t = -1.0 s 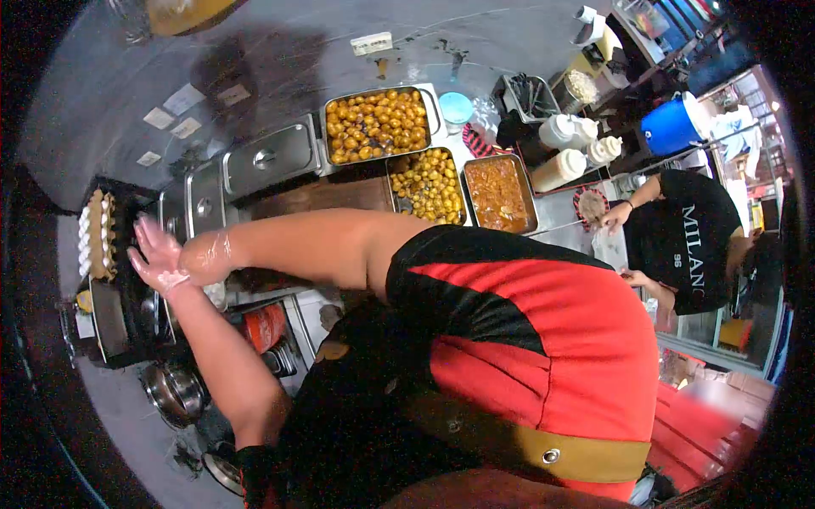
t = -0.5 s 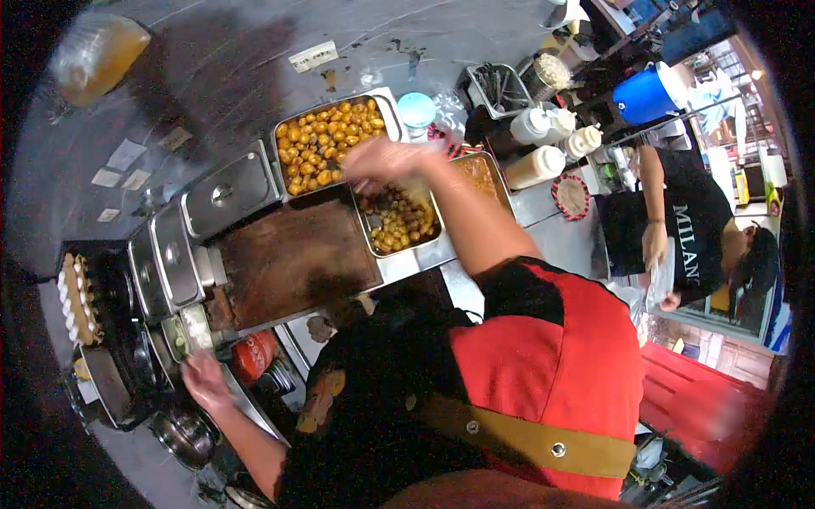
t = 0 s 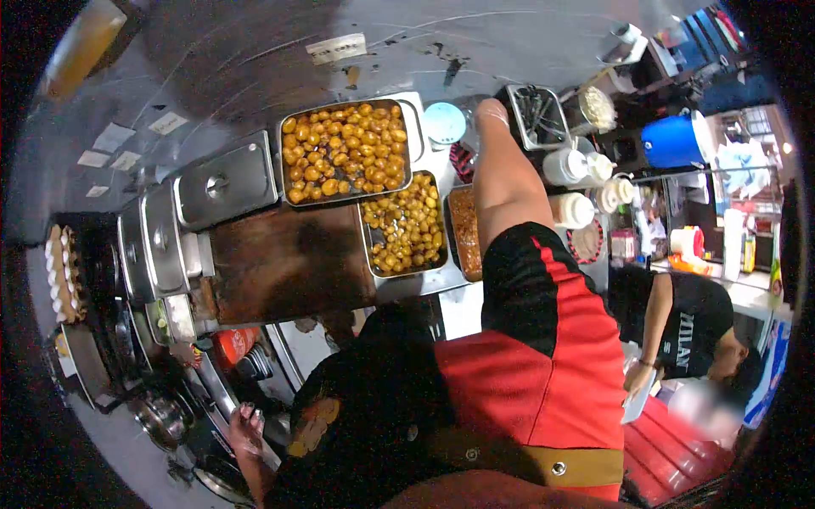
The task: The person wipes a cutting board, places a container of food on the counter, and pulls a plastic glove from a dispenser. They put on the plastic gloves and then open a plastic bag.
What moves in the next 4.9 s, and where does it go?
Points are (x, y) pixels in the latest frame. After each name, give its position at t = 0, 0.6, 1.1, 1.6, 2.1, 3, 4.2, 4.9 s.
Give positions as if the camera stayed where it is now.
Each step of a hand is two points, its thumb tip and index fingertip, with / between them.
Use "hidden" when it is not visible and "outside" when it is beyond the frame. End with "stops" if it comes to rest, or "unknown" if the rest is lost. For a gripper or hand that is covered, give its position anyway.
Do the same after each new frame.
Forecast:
bunch of clear plastic bags: (471, 122) (475, 112) (479, 133) (478, 133) (484, 138) (399, 240) (213, 375) (268, 401)
left hand: (235, 406)/(243, 403) (251, 408)/(263, 403) (258, 402)/(270, 396) (257, 396)/(269, 392) (260, 402)/(274, 399) (316, 271)/(369, 246) (218, 362)/(226, 352) (239, 396)/(237, 389)
right hand: (479, 108)/(481, 108) (476, 102)/(481, 103) (478, 157)/(492, 160) (478, 164)/(487, 167) (502, 134)/(505, 135) (481, 287)/(492, 288) (162, 422)/(155, 411) (231, 421)/(239, 415)

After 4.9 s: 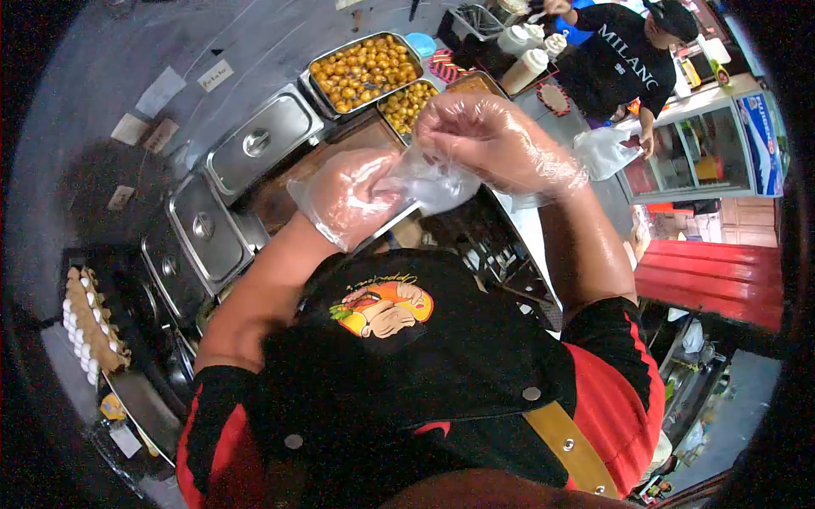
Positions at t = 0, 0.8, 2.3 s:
bunch of clear plastic bags: (430, 182) (541, 182) (470, 41)
left hand: (403, 188)/(407, 159) (555, 161)/(560, 156) (468, 7)/(457, 2)
right hand: (432, 142)/(433, 142) (631, 155)/(622, 160) (650, 169)/(644, 169)

